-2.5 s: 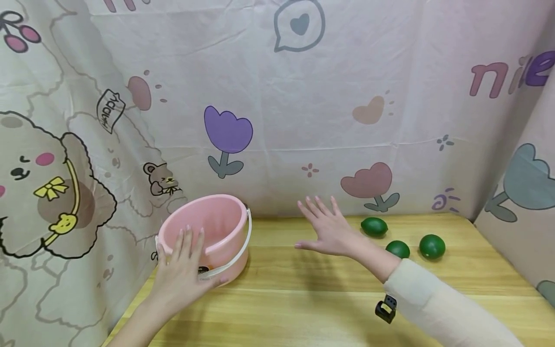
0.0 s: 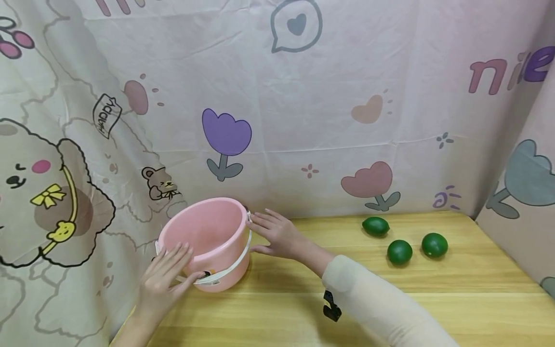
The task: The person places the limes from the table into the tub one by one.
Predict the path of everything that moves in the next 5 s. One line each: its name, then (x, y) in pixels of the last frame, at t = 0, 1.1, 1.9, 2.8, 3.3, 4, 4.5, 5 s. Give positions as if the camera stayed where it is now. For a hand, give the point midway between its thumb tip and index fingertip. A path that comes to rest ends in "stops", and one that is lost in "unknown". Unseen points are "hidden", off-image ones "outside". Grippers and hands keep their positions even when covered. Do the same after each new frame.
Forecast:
pink plastic bucket with white handle: (206, 244) (206, 244) (204, 244) (206, 247) (208, 248) (214, 249) (218, 249) (221, 249)
left hand: (187, 266) (178, 267) (174, 267) (177, 269) (179, 270) (186, 271) (191, 272) (194, 271)
right hand: (241, 240) (228, 243) (227, 243) (230, 246) (231, 248) (237, 249) (242, 249) (246, 250)

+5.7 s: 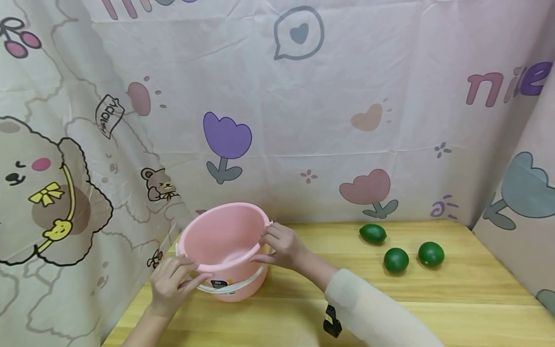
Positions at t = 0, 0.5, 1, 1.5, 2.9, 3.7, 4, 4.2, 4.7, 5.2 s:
pink plastic bucket with white handle: (225, 252) (231, 253) (237, 255) (243, 257) (266, 262) (279, 265) (283, 266) (287, 268) (294, 270) (300, 269)
left hand: (197, 274) (203, 277) (209, 280) (215, 283) (237, 292) (251, 296) (255, 299) (259, 300) (265, 302) (271, 301)
right hand: (249, 254) (254, 256) (261, 259) (268, 263) (293, 275) (308, 281) (313, 283) (317, 286) (323, 287) (331, 288)

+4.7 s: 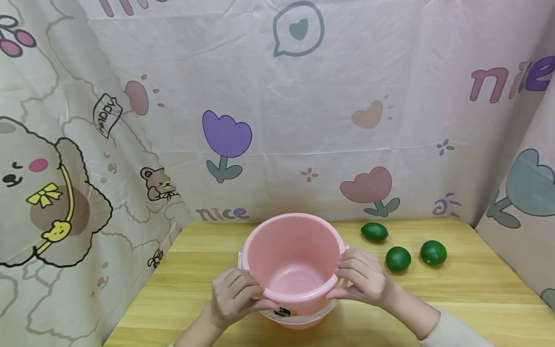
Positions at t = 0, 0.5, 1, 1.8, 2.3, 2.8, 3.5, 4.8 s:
pink plastic bucket with white handle: (294, 271) (301, 270) (306, 270) (317, 273) (322, 278) (327, 281) stops
left hand: (265, 304) (270, 303) (267, 294) (276, 297) (280, 304) stops
right hand: (324, 289) (331, 289) (339, 288) (357, 294) (365, 300) (370, 308) (369, 311) (380, 295)

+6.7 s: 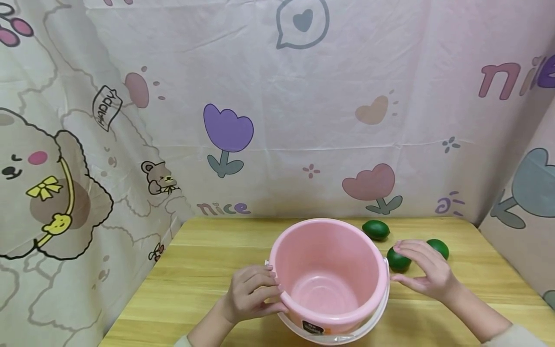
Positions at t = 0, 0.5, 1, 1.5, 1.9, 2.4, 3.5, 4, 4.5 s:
right hand: (392, 268) (394, 262) (394, 256) (393, 254) stops

